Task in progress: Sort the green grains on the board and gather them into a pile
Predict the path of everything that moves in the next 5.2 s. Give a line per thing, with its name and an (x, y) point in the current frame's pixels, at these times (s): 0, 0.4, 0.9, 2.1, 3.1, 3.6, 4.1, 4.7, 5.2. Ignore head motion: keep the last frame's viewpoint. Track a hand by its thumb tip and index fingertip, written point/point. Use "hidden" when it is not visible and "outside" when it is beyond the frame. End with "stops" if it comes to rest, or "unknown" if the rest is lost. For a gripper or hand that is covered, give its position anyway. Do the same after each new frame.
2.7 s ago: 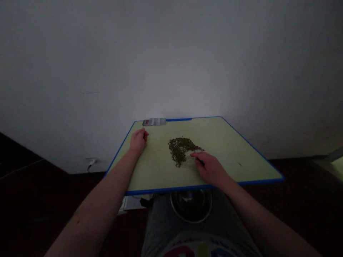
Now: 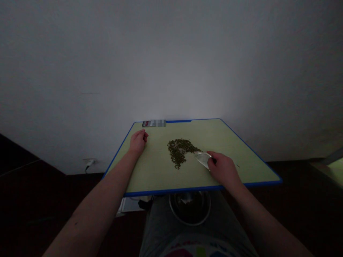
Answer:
clear plastic protractor: (203, 159) (198, 156) (191, 158) (188, 160) (190, 159) (189, 159) (189, 165) (187, 177) (189, 179)
right hand: (211, 159)/(207, 153) (202, 157)/(197, 152) (198, 160)/(192, 154) (196, 160)/(188, 155) (198, 159)/(191, 154) (196, 161)/(190, 155) (199, 162)/(190, 158) (196, 173)/(186, 168) (197, 174)/(188, 170)

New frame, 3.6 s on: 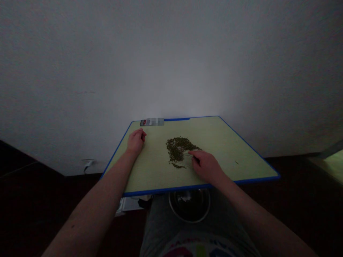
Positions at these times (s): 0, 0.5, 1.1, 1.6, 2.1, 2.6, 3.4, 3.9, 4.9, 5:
clear plastic protractor: (187, 158) (188, 163) (186, 176) (187, 178) (192, 178) (196, 177) (182, 175) (187, 178) (182, 172) (179, 174)
right hand: (194, 159)/(188, 153) (197, 160)/(188, 156) (194, 171)/(184, 167) (195, 172)/(186, 169) (200, 172)/(190, 169) (204, 172)/(195, 169) (189, 169)/(181, 165) (194, 171)/(185, 169) (190, 167)/(182, 163) (187, 168)/(178, 164)

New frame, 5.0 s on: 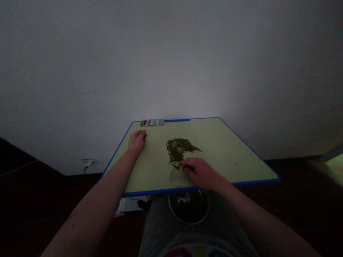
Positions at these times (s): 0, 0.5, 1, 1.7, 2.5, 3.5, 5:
clear plastic protractor: (178, 174) (182, 179) (186, 179) (189, 179) (189, 179) (188, 161) (180, 157)
right hand: (187, 169)/(178, 164) (190, 173)/(180, 170) (194, 174)/(185, 170) (197, 173)/(188, 170) (196, 173)/(188, 170) (195, 159)/(189, 155) (186, 156)/(180, 152)

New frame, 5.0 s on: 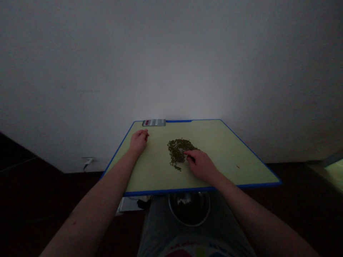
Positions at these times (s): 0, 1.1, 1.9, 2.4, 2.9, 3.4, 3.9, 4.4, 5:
clear plastic protractor: (183, 158) (183, 158) (182, 158) (178, 156) (172, 168) (176, 175) (186, 179) (190, 180) (191, 174)
right hand: (189, 158)/(183, 153) (188, 158)/(183, 153) (189, 158)/(183, 153) (184, 156)/(179, 151) (177, 161)/(169, 160) (183, 168)/(174, 167) (194, 173)/(185, 171) (198, 175)/(190, 173) (200, 171)/(192, 168)

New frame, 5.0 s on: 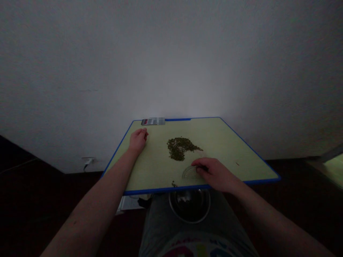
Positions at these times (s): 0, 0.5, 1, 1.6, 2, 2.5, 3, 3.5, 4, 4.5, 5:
clear plastic protractor: (191, 172) (165, 179) (179, 180) (189, 178) (195, 178) (194, 164) (193, 160) (189, 162) (200, 161) (201, 157) (195, 156)
right hand: (200, 168)/(192, 166) (166, 170)/(158, 173) (183, 172)/(174, 173) (194, 172)/(186, 171) (202, 173)/(193, 170) (203, 165)/(197, 158) (201, 163)/(196, 156) (195, 165)/(189, 158) (208, 164)/(203, 157) (207, 159)/(202, 153) (202, 157)/(195, 151)

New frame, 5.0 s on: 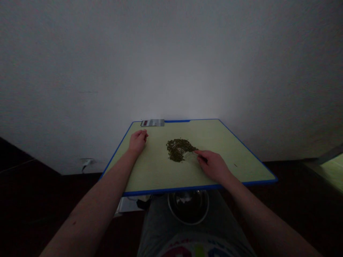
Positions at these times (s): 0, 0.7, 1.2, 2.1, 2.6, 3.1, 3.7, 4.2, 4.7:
clear plastic protractor: (193, 157) (190, 158) (183, 160) (177, 171) (183, 177) (186, 178) (189, 178) (180, 174) (187, 177)
right hand: (199, 157)/(193, 152) (197, 157)/(190, 153) (189, 158)/(182, 154) (185, 167)/(177, 164) (190, 172)/(183, 169) (193, 174)/(186, 171) (196, 174)/(189, 171) (188, 171)/(181, 167) (194, 173)/(186, 170)

